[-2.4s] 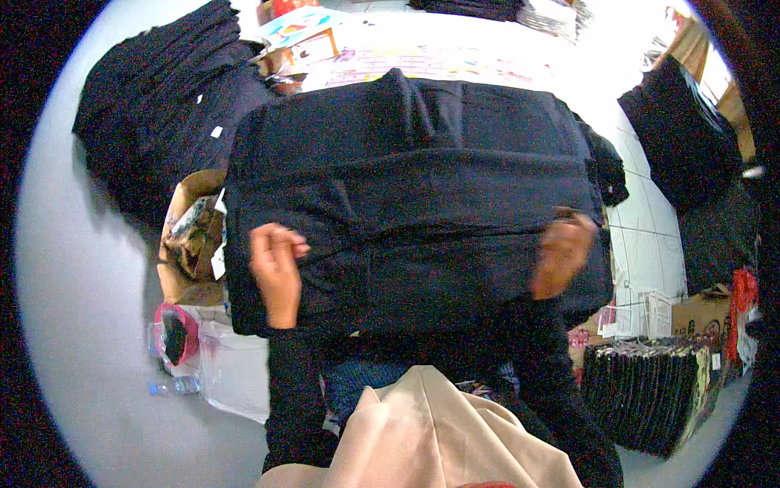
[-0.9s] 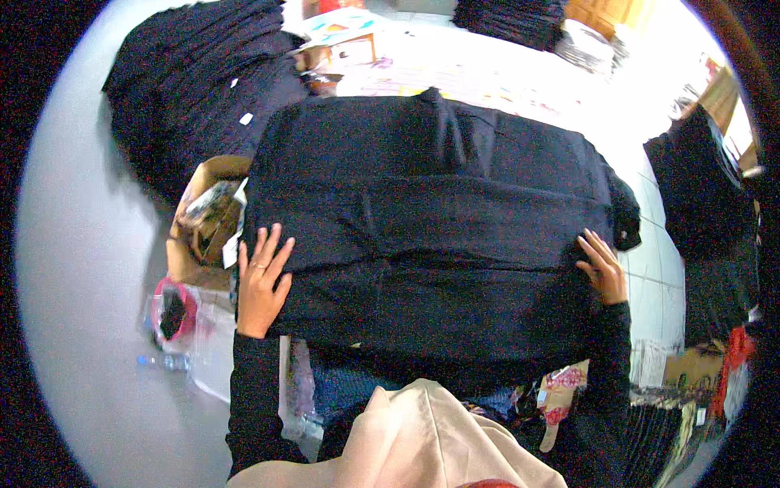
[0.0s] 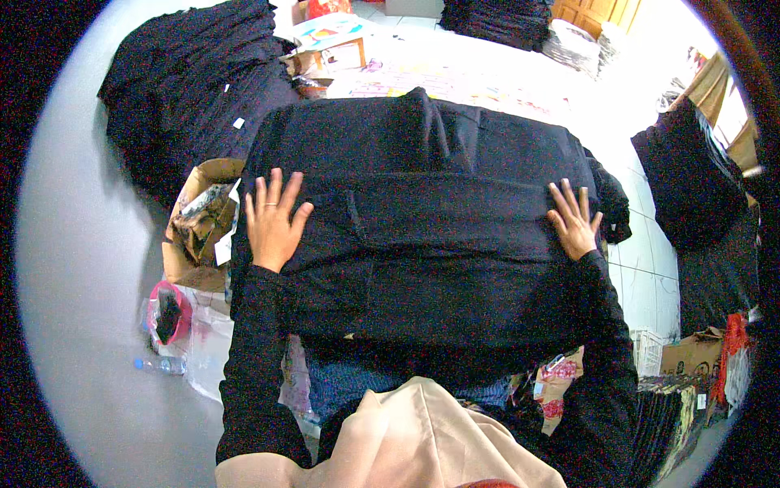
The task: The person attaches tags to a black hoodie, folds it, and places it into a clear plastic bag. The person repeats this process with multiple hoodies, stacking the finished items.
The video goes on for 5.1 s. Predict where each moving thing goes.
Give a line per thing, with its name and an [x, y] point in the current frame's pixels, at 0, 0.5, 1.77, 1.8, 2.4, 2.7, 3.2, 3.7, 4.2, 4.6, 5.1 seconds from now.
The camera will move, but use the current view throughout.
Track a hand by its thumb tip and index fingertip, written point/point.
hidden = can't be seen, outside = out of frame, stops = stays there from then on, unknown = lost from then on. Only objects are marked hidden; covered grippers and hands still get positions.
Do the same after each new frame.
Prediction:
black garment with dragon print: [427, 256] [421, 257] [345, 270] [347, 269] [295, 221] [421, 202] [423, 228] [420, 246] stops
left hand: [310, 204]/[296, 173] [409, 223]/[393, 183] [253, 319]/[267, 328] [250, 320]/[263, 326] [146, 302]/[123, 301] [299, 113]/[264, 97] [348, 288]/[338, 267] [350, 326]/[332, 298] [389, 266]/[386, 223] [357, 156]/[323, 140] [347, 163]/[339, 138]
right hand: [551, 211]/[551, 188] [598, 207]/[591, 204] [278, 167]/[284, 158] [273, 165]/[279, 158] [395, 127]/[452, 70] [527, 93]/[541, 88] [517, 254]/[519, 245] [511, 302]/[527, 267] [455, 243]/[448, 205] [474, 145]/[494, 139] [486, 161]/[502, 133]

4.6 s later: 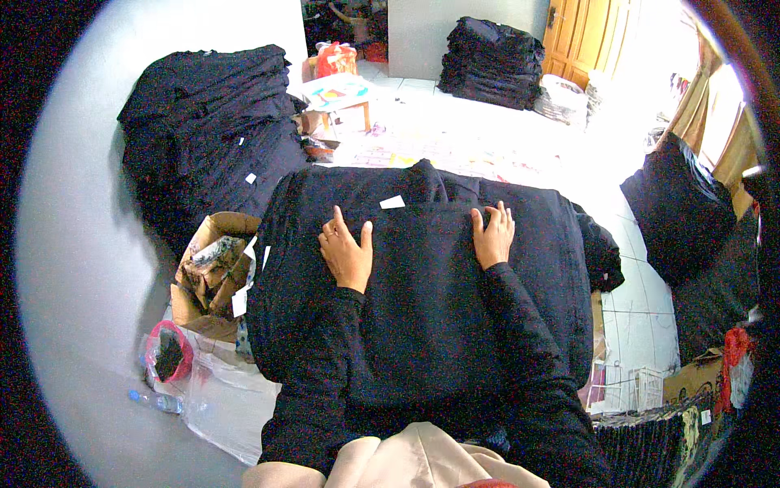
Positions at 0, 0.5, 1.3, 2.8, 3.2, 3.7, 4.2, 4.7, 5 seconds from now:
black garment with dragon print: [424, 299] [425, 303] [422, 316] [424, 319] [424, 319] [430, 304] [428, 298] [427, 303] [429, 309]
left hand: [367, 224]/[335, 206] [359, 231]/[352, 208] [397, 362]/[411, 345] [389, 370]/[393, 358] [350, 317]/[357, 303] [350, 224]/[345, 229] [354, 238]/[337, 230] [369, 371]/[340, 344] [428, 285]/[417, 248]
right hand: [472, 213]/[491, 206] [484, 228]/[498, 200] [441, 370]/[437, 338] [486, 359]/[482, 348] [507, 306]/[502, 298] [489, 222]/[489, 230] [496, 233]/[499, 228] [503, 350]/[519, 319] [472, 266]/[471, 236]

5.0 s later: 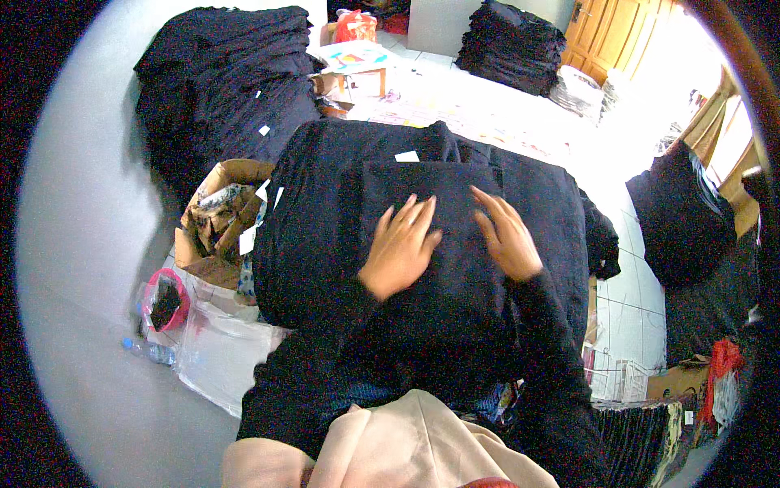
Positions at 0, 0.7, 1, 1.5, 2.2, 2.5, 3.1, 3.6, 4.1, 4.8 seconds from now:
black garment with dragon print: [435, 259] [430, 255] [426, 254] [482, 257] [482, 249] [491, 252] [488, 261] [491, 258] [493, 260] [481, 257]
clear plastic bag: [222, 360] [222, 360] [222, 360] [222, 360] [222, 360] [222, 360] [222, 360] [222, 360] [228, 349] [245, 346]
left hand: [436, 236]/[429, 199] [379, 187]/[357, 164] [379, 216]/[378, 174] [505, 213]/[521, 159] [431, 176]/[423, 154] [456, 206]/[461, 173] [363, 261]/[360, 249] [262, 376]/[256, 377] [242, 380]/[245, 375] [205, 357]/[176, 348]
right hand: [479, 222]/[481, 193] [486, 174]/[508, 165] [480, 180]/[499, 159] [496, 183]/[486, 170] [507, 174]/[489, 178] [516, 171]/[495, 171] [489, 190]/[495, 187] [502, 193]/[494, 188] [504, 194]/[496, 186] [486, 190]/[490, 192]

